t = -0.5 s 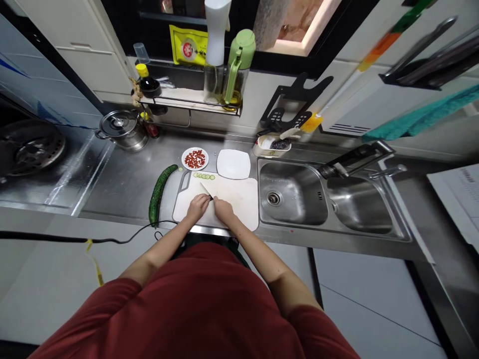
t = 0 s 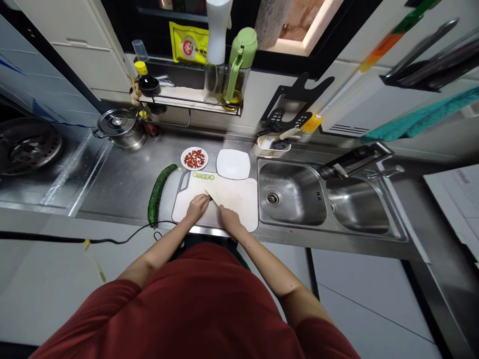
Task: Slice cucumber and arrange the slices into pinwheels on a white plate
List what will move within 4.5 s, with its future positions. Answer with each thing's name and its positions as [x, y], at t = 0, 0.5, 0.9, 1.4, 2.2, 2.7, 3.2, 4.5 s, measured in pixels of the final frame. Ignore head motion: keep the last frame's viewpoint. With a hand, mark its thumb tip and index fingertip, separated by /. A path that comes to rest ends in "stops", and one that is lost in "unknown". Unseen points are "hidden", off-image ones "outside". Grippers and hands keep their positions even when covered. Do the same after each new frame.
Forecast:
kitchen knife with black handle: [215, 201] [207, 192] [215, 202] [220, 208] [223, 201] [226, 205] [232, 204] [231, 204]
thin round cucumber slice: hidden hidden hidden hidden [222, 196] [221, 197] [213, 178] [214, 177]
left hand: [208, 201]/[212, 199] [208, 202]/[211, 199] [208, 201]/[212, 199] [208, 201]/[211, 199] [196, 191]/[198, 187] [221, 199]/[222, 195] [212, 180]/[212, 175] [212, 178]/[212, 176]
right hand: [226, 215]/[221, 211] [217, 205]/[213, 201] [225, 214]/[221, 211] [230, 222]/[227, 217] [236, 207]/[233, 201] [234, 207]/[232, 200] [245, 211]/[242, 203] [243, 213]/[241, 206]

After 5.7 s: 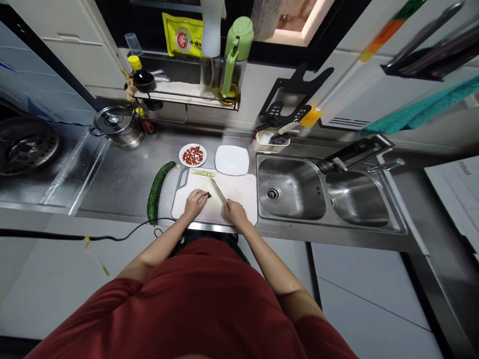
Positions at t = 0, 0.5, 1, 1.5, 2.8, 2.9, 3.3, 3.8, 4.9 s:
kitchen knife with black handle: [221, 194] [214, 195] [212, 194] [213, 196] [209, 192] [209, 192] [205, 187] [212, 196] [213, 196]
right hand: [227, 205]/[227, 205] [222, 206]/[221, 205] [221, 206]/[220, 205] [223, 209]/[220, 207] [221, 207]/[216, 203] [220, 205]/[215, 201] [214, 199]/[211, 196] [223, 210]/[219, 207] [224, 211]/[219, 206]

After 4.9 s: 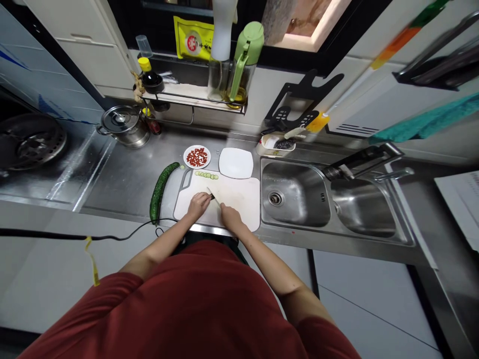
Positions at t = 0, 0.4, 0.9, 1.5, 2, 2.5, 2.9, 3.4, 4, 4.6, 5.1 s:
kitchen knife with black handle: [216, 198] [213, 195] [211, 193] [213, 197] [211, 193] [217, 200] [212, 195] [215, 198] [221, 205] [233, 199] [234, 199]
left hand: [210, 199]/[213, 197] [210, 199]/[213, 198] [210, 199]/[213, 198] [210, 199]/[213, 197] [210, 199]/[213, 197] [210, 199]/[213, 198] [210, 199]/[213, 197] [210, 199]/[213, 198] [210, 198]/[212, 196] [205, 191]/[207, 189] [227, 197]/[226, 189]
right hand: [226, 213]/[221, 209] [224, 209]/[219, 205] [223, 208]/[218, 203] [224, 209]/[220, 205] [221, 205]/[216, 202] [228, 215]/[223, 210] [222, 208]/[218, 203] [225, 212]/[221, 207] [232, 222]/[228, 216] [246, 208]/[242, 201] [245, 205]/[241, 196]

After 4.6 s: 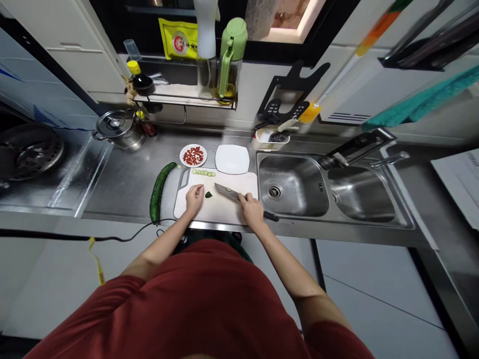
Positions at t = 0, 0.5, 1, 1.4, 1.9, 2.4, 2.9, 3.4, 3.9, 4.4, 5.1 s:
short dark green cucumber end piece: [208, 194] [208, 194] [208, 194] [208, 194] [208, 194] [207, 193] [196, 183] [177, 168] stops
thin round cucumber slice: [228, 190] [223, 188] [223, 188] [215, 175] [215, 173] [215, 174] [215, 174] [215, 174] [215, 174] [214, 174] [207, 185]
left hand: [203, 188]/[204, 186] [224, 192]/[223, 185] [223, 189]/[221, 188] [216, 176]/[215, 177] [213, 173]/[215, 174] [212, 192]/[212, 187] [197, 184]/[197, 178] [180, 171]/[178, 166] [184, 170]/[183, 166] [214, 176]/[216, 173] [205, 185]/[205, 182]

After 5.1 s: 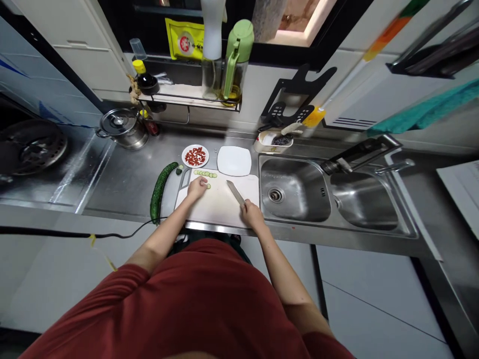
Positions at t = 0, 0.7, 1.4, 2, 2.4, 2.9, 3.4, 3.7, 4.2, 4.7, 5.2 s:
kitchen knife with black handle: [237, 194] [219, 200] [216, 199] [213, 196] [213, 195] [214, 197] [216, 199] [217, 199] [213, 196] [213, 196] [216, 199]
right hand: [243, 206]/[244, 205] [233, 213]/[229, 209] [230, 213]/[225, 209] [227, 209]/[223, 206] [226, 208]/[222, 206] [227, 208]/[223, 206] [230, 211]/[225, 207] [231, 213]/[226, 209] [226, 208]/[222, 205] [227, 208]/[222, 205] [230, 213]/[225, 209]

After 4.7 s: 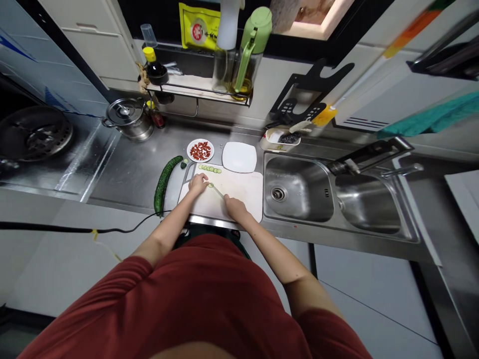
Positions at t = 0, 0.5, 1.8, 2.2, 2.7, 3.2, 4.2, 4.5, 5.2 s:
kitchen knife with black handle: [218, 191] [221, 194] [236, 199] [241, 197] [242, 196] [243, 196] [235, 195] [227, 196] [224, 196]
thin round cucumber slice: [219, 171] [219, 171] [219, 171] [219, 171] [219, 171] [219, 170] [216, 181] stops
thin round cucumber slice: [210, 184] [211, 184] [211, 182] [202, 173] stops
left hand: [208, 183]/[207, 180] [209, 185]/[209, 182] [209, 183]/[210, 183] [199, 172]/[201, 172] [198, 171]/[199, 171] [217, 172]/[218, 167] [216, 182]/[215, 180] [214, 184]/[212, 182] [211, 182]/[210, 180]
right hand: [231, 203]/[226, 200] [234, 209]/[229, 204] [244, 211]/[242, 207] [247, 209]/[246, 205] [248, 208]/[247, 205] [250, 209]/[248, 205] [242, 208]/[241, 204] [235, 209]/[233, 206] [235, 210]/[232, 206]

